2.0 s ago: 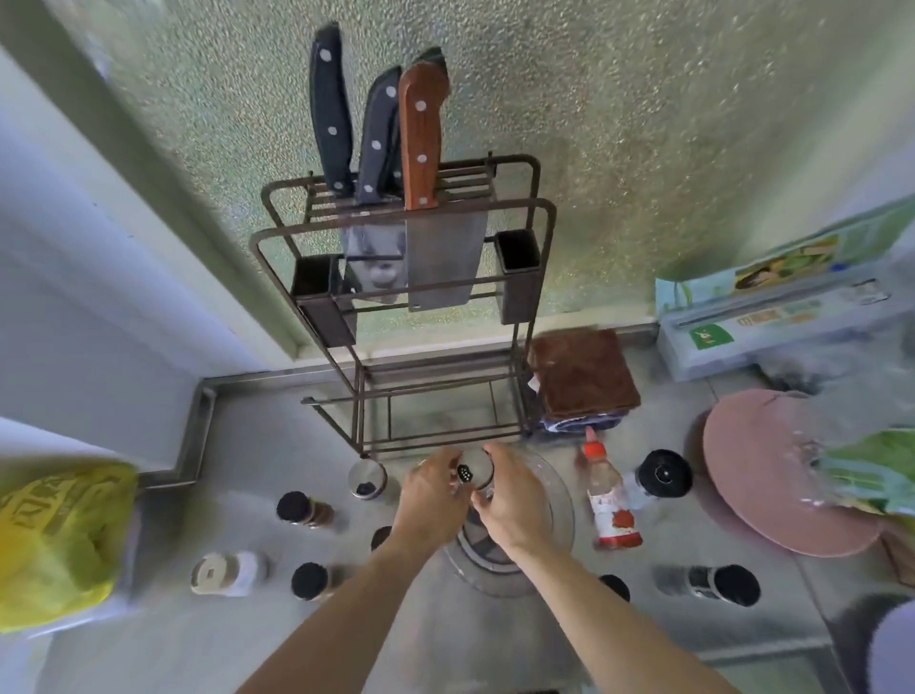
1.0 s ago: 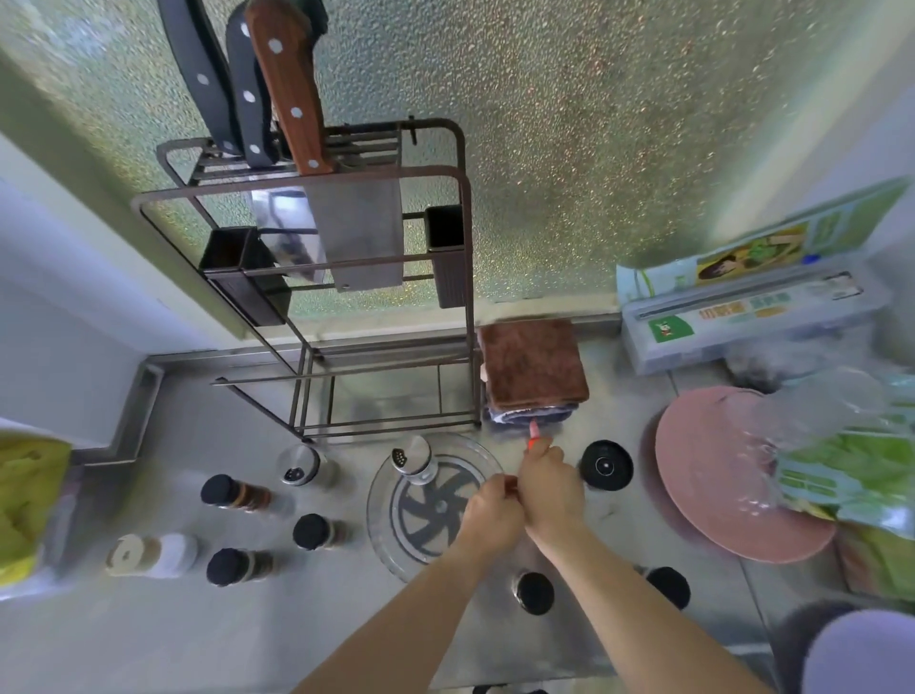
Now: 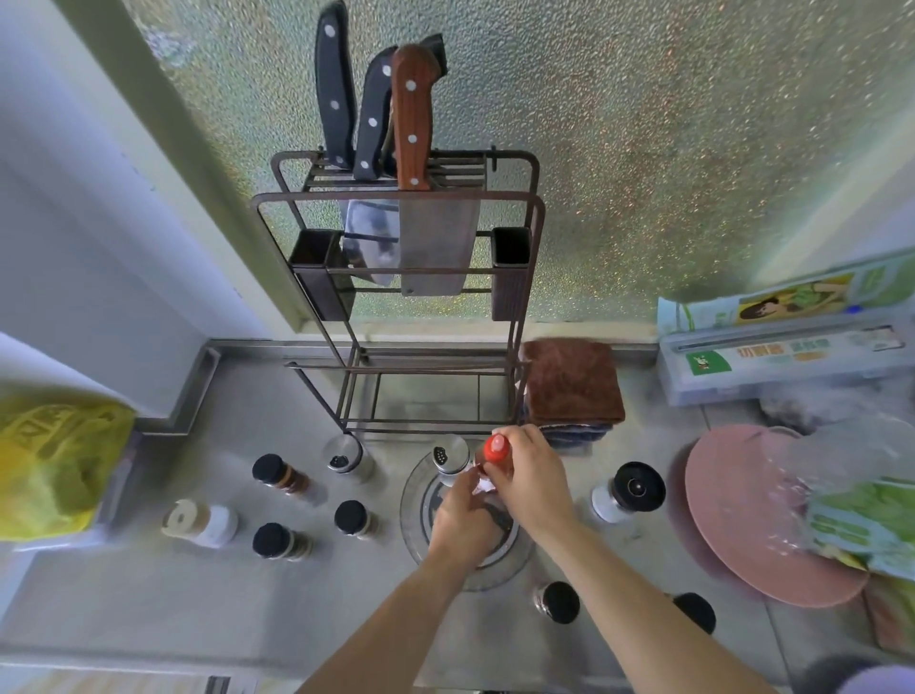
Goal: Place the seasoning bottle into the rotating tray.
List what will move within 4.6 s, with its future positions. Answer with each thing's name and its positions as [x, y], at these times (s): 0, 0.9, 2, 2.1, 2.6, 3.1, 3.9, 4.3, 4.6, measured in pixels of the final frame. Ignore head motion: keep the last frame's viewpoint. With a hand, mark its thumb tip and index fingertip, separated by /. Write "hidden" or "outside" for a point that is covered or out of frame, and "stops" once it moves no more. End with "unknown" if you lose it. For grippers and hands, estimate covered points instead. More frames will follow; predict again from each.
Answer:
white grinder with wide black lid: [628, 492] [623, 487] [517, 504] stops
white bottle with cream cap: [200, 524] [200, 524] [200, 524] [200, 524] [200, 524] [169, 496] [420, 496] [420, 495] [422, 483]
left hand: [484, 515]/[492, 475] [613, 524]/[612, 483] [398, 535]/[419, 511] [352, 527]/[369, 505] [180, 547]/[180, 494] [172, 515]/[152, 480] [344, 467]/[372, 437] [339, 460]/[363, 436] [352, 501]/[356, 448]
right hand: [485, 470]/[495, 437] [618, 506]/[626, 471] [470, 517]/[472, 476] [412, 512]/[410, 478] [202, 523]/[201, 486] [204, 510]/[186, 463] [403, 509]/[431, 485] [411, 517]/[434, 493] [386, 529]/[420, 490]

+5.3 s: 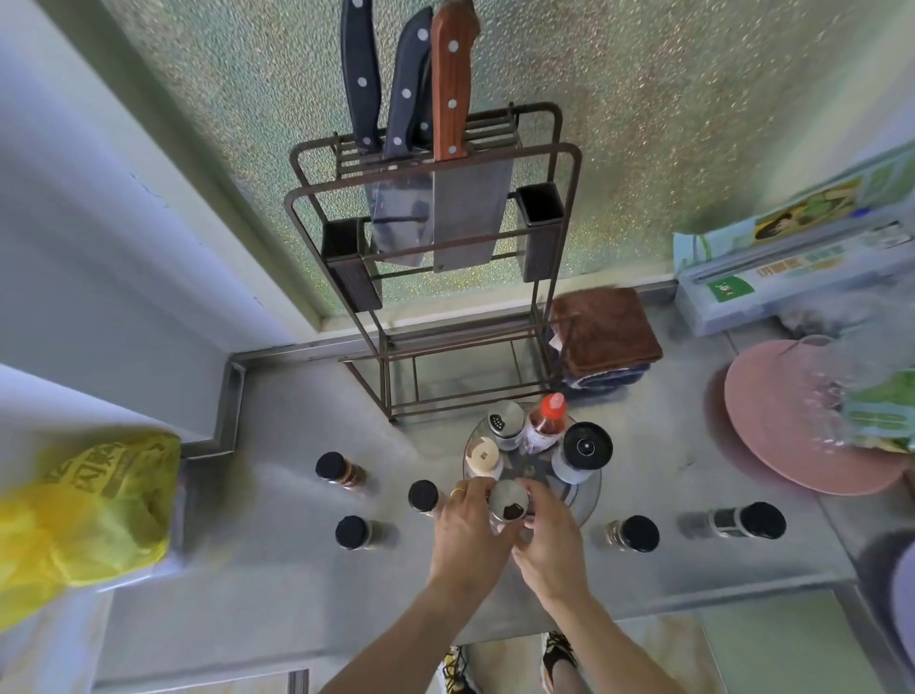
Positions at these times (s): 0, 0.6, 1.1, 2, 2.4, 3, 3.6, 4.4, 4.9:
glass shaker with silver lid: [508, 504] [488, 484] stops
black-capped jar of red spice: [339, 469] [354, 465] [371, 461] [536, 495] [522, 510] hidden hidden [504, 512] [504, 512]
small black-capped spice jar: [426, 498] [431, 500] [436, 503] [558, 515] [545, 519] stops
black-capped jar of brown spice: [632, 534] [632, 534] [632, 534] [632, 534] [632, 534] [626, 536] [572, 517] stops
left hand: [518, 520]/[497, 485] [343, 471]/[338, 437] [368, 481]/[364, 447] [537, 493]/[547, 481] [520, 509]/[532, 492] [555, 535]/[559, 506] [539, 527]/[541, 508] [721, 529]/[748, 499] [781, 554]/[766, 499]
right hand: [501, 532]/[513, 489] [410, 507]/[399, 462] [424, 520]/[432, 494] [561, 523]/[559, 495] [547, 527]/[544, 501] [624, 551]/[629, 521] [570, 548]/[579, 509] [755, 541]/[773, 500] [758, 534]/[764, 507]

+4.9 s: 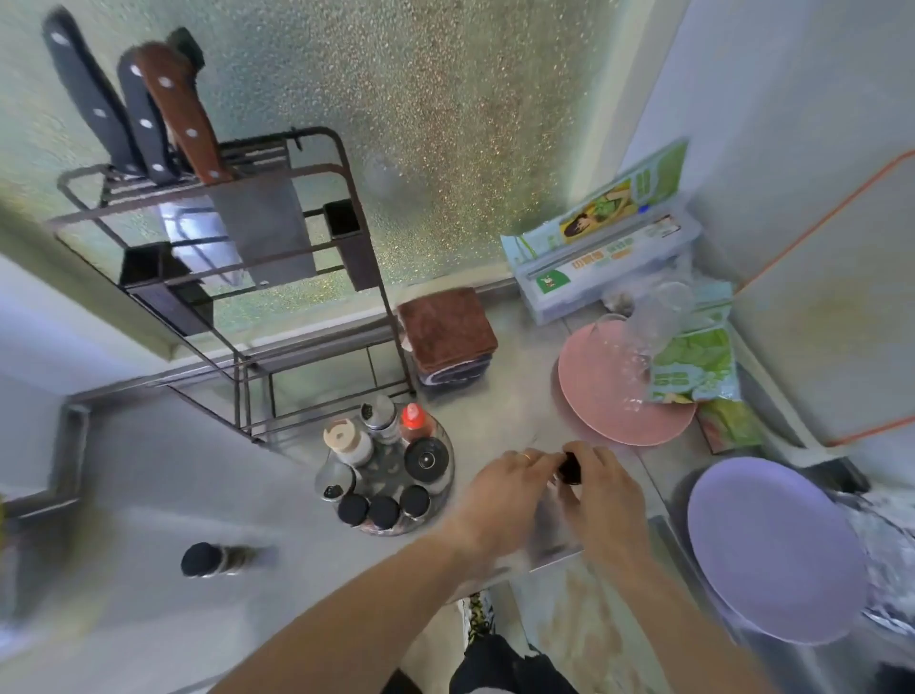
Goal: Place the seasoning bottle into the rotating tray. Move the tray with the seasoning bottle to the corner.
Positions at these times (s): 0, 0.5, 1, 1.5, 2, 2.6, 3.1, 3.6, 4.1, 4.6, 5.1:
clear round rotating tray: [386, 472] [386, 472] [386, 472] [386, 472] [386, 472] [386, 472] [384, 475] [386, 476] [242, 539] [120, 478] [129, 461]
glass shaker with silver lid: [380, 418] [380, 418] [380, 418] [380, 418] [380, 418] [380, 418] [387, 419] [387, 421] [246, 476] [116, 422] [123, 406]
sauce bottle with red cap: [415, 424] [415, 424] [415, 424] [415, 424] [415, 424] [415, 424] [422, 429] [421, 434] [284, 486] [155, 424] [158, 399]
white grinder with wide black lid: [426, 461] [426, 461] [426, 461] [426, 461] [426, 461] [426, 461] [434, 465] [432, 472] [295, 531] [162, 459] [166, 433]
white bottle with cream cap: [347, 441] [347, 441] [347, 441] [347, 441] [347, 441] [347, 441] [349, 440] [349, 440] [201, 506] [74, 455] [85, 436]
glass shaker with silver lid: [336, 482] [336, 482] [336, 482] [336, 482] [336, 482] [336, 482] [337, 480] [335, 482] [173, 564] [46, 505] [62, 478]
black-capped jar of red spice: [355, 509] [355, 509] [355, 509] [355, 509] [355, 509] [355, 509] [354, 509] [348, 513] [188, 600] [64, 530] [81, 501]
small black-capped spice jar: [383, 512] [383, 512] [383, 512] [383, 512] [383, 512] [383, 512] [386, 513] [380, 519] [226, 601] [99, 525] [113, 494]
black-capped jar of greenish spice: [212, 560] [213, 561] [230, 493] [347, 441] [370, 458] [363, 458] [370, 460] [371, 459] [225, 525] [95, 466] [106, 445]
black-capped jar of brown spice: [415, 501] [415, 501] [415, 501] [415, 501] [415, 501] [415, 501] [416, 502] [412, 510] [266, 583] [137, 504] [147, 475]
tall black-capped labeled spice bottle: [566, 469] [357, 467] [359, 456] [380, 463] [388, 469] [387, 470] [394, 474] [391, 480] [246, 546] [118, 481] [128, 456]
left hand: [552, 500]/[557, 457] [210, 553]/[209, 507] [213, 518]/[213, 478] [333, 449]/[346, 414] [359, 458]/[364, 442] [293, 461]/[299, 429] [337, 499]/[330, 458] [330, 504]/[328, 470] [178, 581]/[180, 542] [52, 530]/[62, 505] [71, 506]/[79, 489]
right hand: [563, 488]/[566, 464] [344, 491]/[342, 450] [356, 482]/[347, 440] [380, 480]/[374, 448] [383, 458]/[378, 440] [449, 438]/[450, 422] [430, 461]/[430, 424] [429, 457]/[430, 448] [295, 518]/[291, 500] [160, 442]/[167, 440] [178, 422]/[176, 421]

